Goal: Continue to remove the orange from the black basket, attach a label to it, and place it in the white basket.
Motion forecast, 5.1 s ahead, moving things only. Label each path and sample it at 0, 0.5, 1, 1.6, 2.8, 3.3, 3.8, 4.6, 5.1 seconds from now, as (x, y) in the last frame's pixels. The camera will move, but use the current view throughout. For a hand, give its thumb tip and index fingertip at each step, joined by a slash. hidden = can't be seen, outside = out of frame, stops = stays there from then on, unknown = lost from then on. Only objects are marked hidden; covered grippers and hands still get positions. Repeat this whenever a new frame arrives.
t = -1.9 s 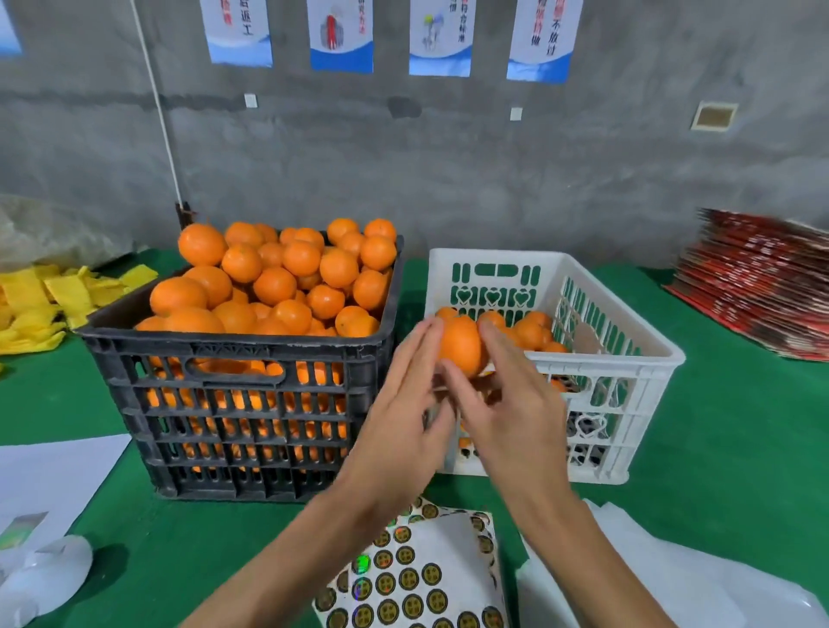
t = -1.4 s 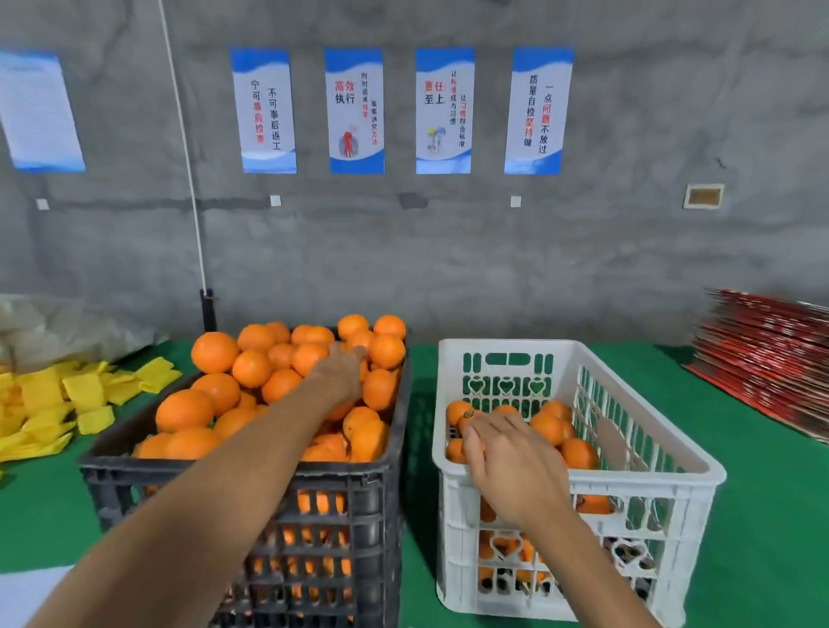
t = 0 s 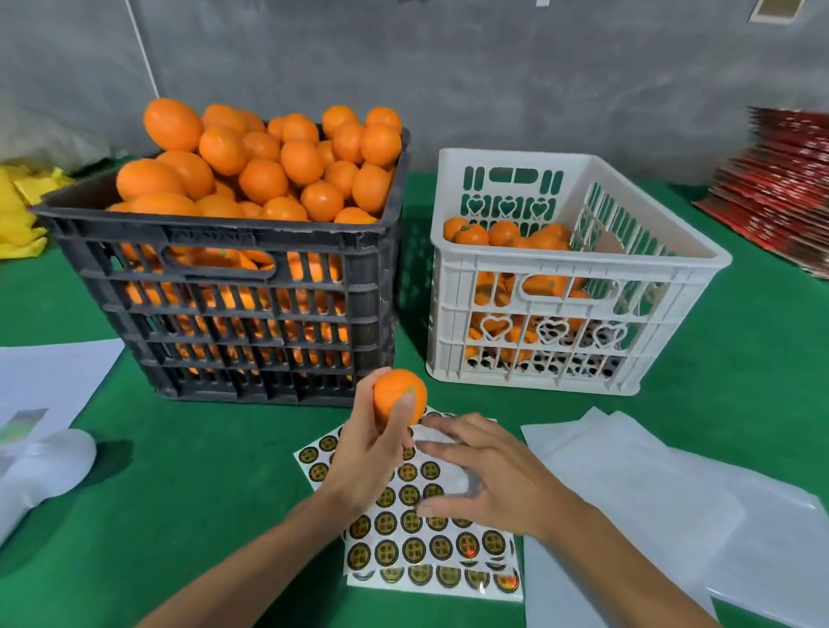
orange: (399, 396) (396, 399) (393, 402) (397, 401) (500, 173) (463, 200) hidden hidden hidden
orange: (302, 162) (302, 162) (302, 162) (302, 162) (302, 162) (314, 149) (406, 116) (401, 402) (406, 408)
sheet of round stickers: (427, 499) (422, 498) (422, 498) (423, 497) (431, 427) hidden hidden (413, 484) (399, 481)
left hand: (407, 398)/(396, 371) (399, 402)/(392, 372) (395, 404)/(384, 370) (399, 405)/(387, 373) (500, 156)/(486, 124) (316, 174)/(322, 124) (430, 144)/(427, 71) (432, 419)/(406, 367) (437, 423)/(403, 368)
right hand: (420, 504)/(412, 438) (420, 499)/(417, 466) (423, 482)/(420, 453) (427, 459)/(421, 455) (519, 201)/(536, 164) (441, 257)/(451, 232) (402, 229)/(456, 150) (425, 522)/(415, 436) (406, 499)/(402, 453)

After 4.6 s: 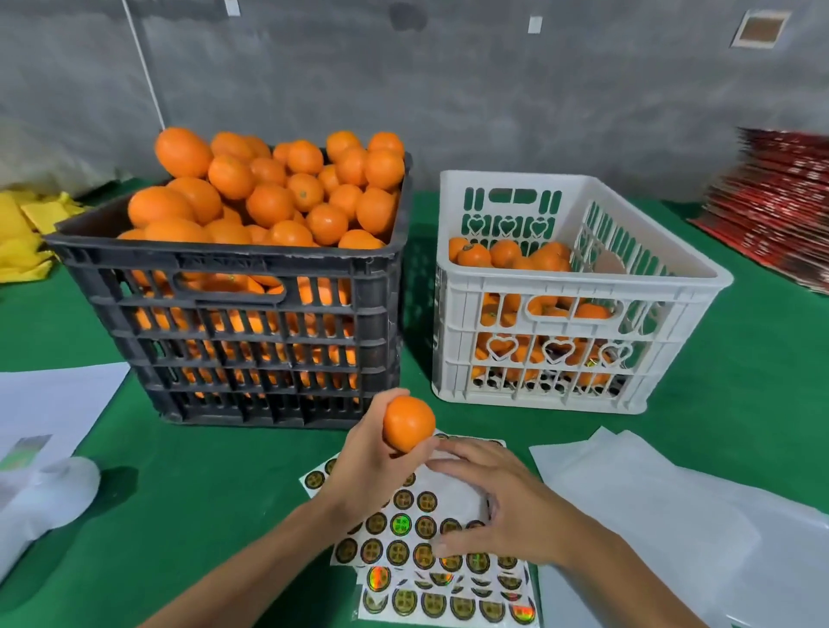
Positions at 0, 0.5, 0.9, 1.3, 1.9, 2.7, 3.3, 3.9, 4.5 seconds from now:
orange: (408, 423) (414, 430) (409, 426) (416, 429) (505, 190) hidden hidden hidden hidden
orange: (231, 176) (231, 176) (231, 176) (231, 176) (231, 176) (237, 169) (446, 249) (413, 425) (402, 414)
sheet of round stickers: (427, 511) (414, 510) (430, 487) (430, 487) (430, 487) (430, 487) (430, 487) (427, 499) (416, 488)
round sticker: hidden hidden (438, 447) (436, 428) (534, 197) hidden hidden hidden hidden
left hand: (440, 441)/(412, 388) (446, 445)/(410, 390) (439, 442)/(406, 389) (446, 451)/(417, 387) (510, 239)/(466, 146) (267, 197)/(256, 179) (457, 281)/(441, 213) (434, 439)/(414, 388) (418, 424)/(400, 384)
right hand: (436, 548)/(423, 458) (416, 524)/(410, 476) (442, 443)/(430, 442) (435, 428)/(452, 376) (527, 229)/(533, 191) (503, 268)/(494, 269) (442, 301)/(478, 231) (430, 529)/(430, 433) (415, 512)/(407, 480)

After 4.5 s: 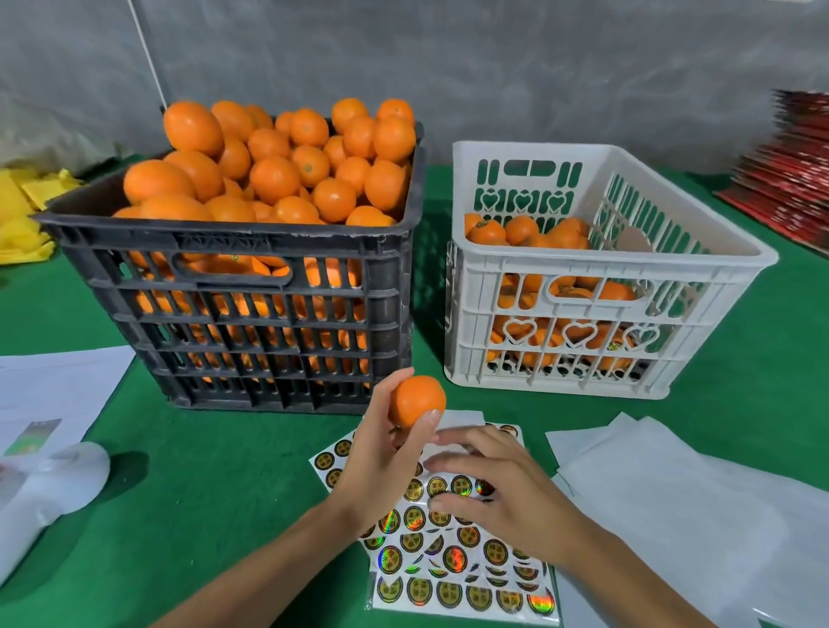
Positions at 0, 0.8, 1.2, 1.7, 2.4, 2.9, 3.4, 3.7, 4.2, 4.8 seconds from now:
orange: (417, 401) (431, 401) (470, 339) hidden hidden hidden hidden hidden hidden hidden
orange: (157, 183) (157, 183) (157, 183) (157, 183) (135, 142) (456, 324) (426, 425) (420, 422) stops
sheet of round stickers: (434, 482) (471, 494) (471, 494) (471, 494) (471, 494) (471, 494) (449, 494) stops
round sticker: (438, 487) (449, 397) hidden hidden hidden hidden hidden hidden hidden hidden
round sticker: hidden hidden hidden hidden hidden hidden hidden hidden (466, 504) (442, 507)
left hand: (433, 412)/(414, 369) (423, 394)/(428, 364) (487, 331)/(477, 304) (442, 127)/(444, 132) (208, 149)/(143, 120) (467, 362)/(455, 277) (453, 439)/(430, 385) (447, 436)/(418, 383) stops
right hand: (431, 501)/(422, 468) (450, 405)/(446, 386) (477, 363)/(480, 309) (564, 173)/(558, 141) (506, 210)/(499, 203) (478, 344)/(480, 291) (459, 536)/(453, 454) (457, 521)/(450, 470) (459, 514)/(451, 490) (445, 507)/(434, 492)

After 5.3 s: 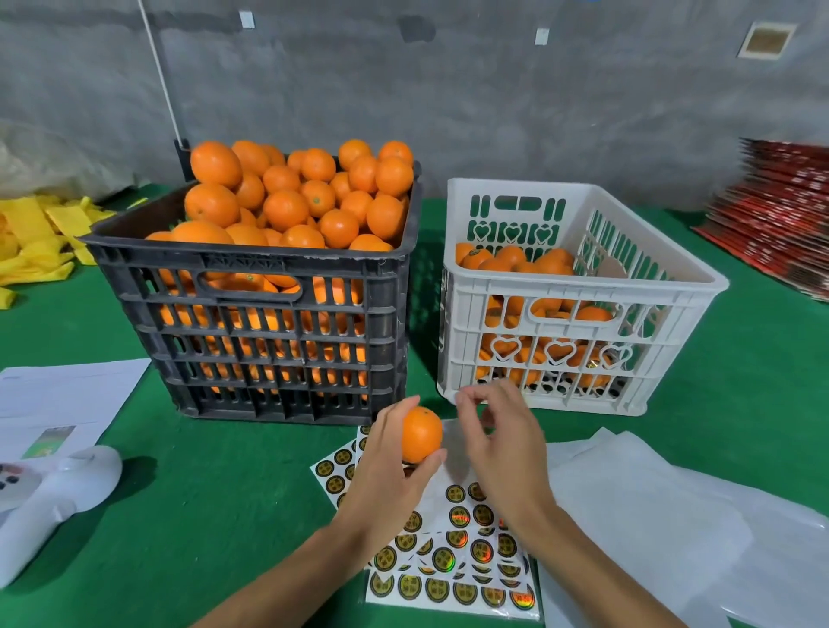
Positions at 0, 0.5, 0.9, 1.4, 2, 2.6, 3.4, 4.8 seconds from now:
orange: (420, 434) (435, 341) hidden hidden hidden hidden hidden hidden
orange: (199, 234) (199, 234) (199, 234) (215, 229) (462, 372) (412, 431) stops
left hand: (444, 449)/(422, 396) (445, 375)/(431, 302) (423, 179)/(438, 153) (247, 245)/(220, 224) (486, 394)/(476, 327) (431, 428)/(407, 395) (436, 433)/(411, 396) (436, 435)/(414, 399)
right hand: (460, 399)/(455, 401) (425, 375)/(443, 325) (500, 272)/(501, 241) (476, 293)/(482, 266) (443, 403)/(474, 325) (442, 518)/(439, 470) (438, 514)/(439, 487) (454, 499)/(445, 491)

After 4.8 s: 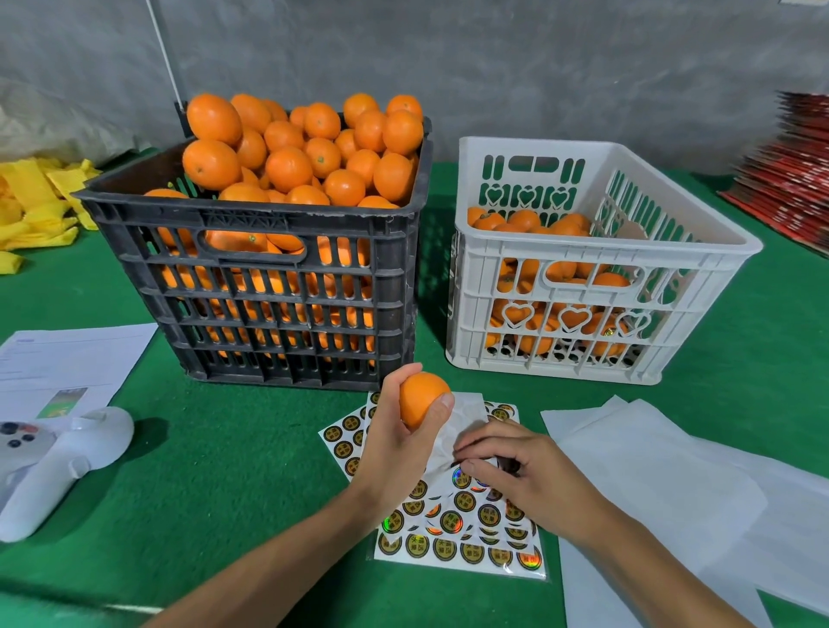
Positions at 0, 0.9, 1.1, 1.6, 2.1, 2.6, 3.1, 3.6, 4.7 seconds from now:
sheet of round stickers: (440, 457) (443, 456) (444, 455) (443, 456) (442, 456) (441, 456) (438, 455) (439, 456) (465, 435)
round sticker: hidden hidden hidden hidden hidden (457, 457) (457, 457) (457, 470) (478, 402)
right hand: (463, 464)/(453, 456) (459, 463)/(455, 462) (455, 459)/(457, 462) (451, 457)/(470, 459) (469, 476)/(462, 453) (463, 466)/(458, 427) (454, 479)/(447, 440) (451, 485)/(448, 460) (482, 400)/(473, 395)

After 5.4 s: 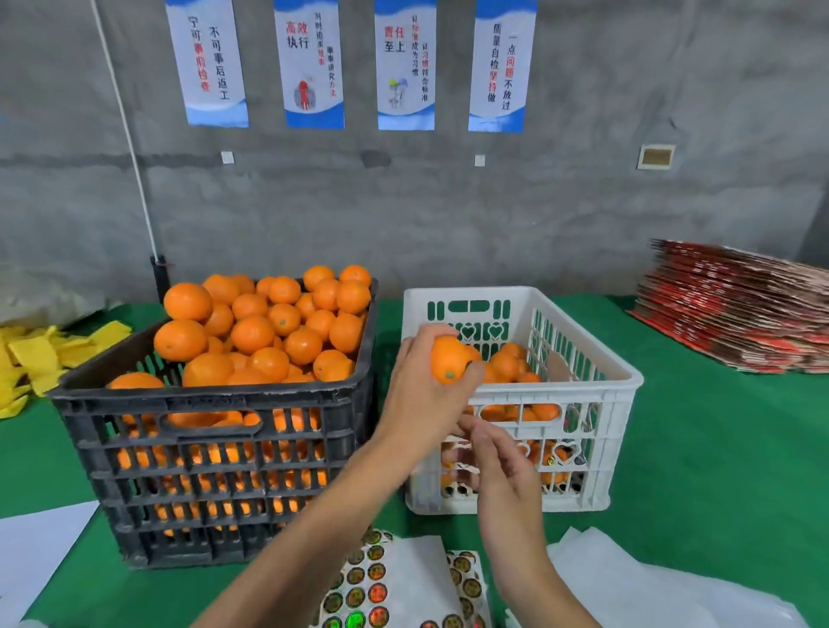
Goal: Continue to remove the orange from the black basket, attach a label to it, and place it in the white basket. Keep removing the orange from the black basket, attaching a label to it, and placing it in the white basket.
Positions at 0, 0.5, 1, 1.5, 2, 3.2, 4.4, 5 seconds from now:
orange: hidden hidden (256, 377) (396, 412) (394, 545) (377, 540) (379, 540) (385, 543)
sheet of round stickers: (404, 585) (404, 585) (404, 585) (404, 585) (404, 585) (389, 598) (399, 615) (411, 623)
round sticker: (428, 624) (428, 624) (428, 624) (428, 624) (428, 624) (428, 624) (426, 621) (460, 546)
left hand: (483, 359)/(462, 330) (317, 358)/(298, 345) (278, 403)/(264, 381) (412, 438)/(408, 366) (419, 564)/(392, 515) (401, 548)/(372, 512) (403, 550)/(373, 512) (412, 552)/(378, 508)
right hand: (481, 427)/(458, 416) (438, 345)/(435, 316) (428, 362)/(428, 339) (408, 417)/(402, 385) (452, 560)/(451, 547) (424, 618)/(407, 566) (419, 619)/(409, 605) (461, 527)/(468, 553)

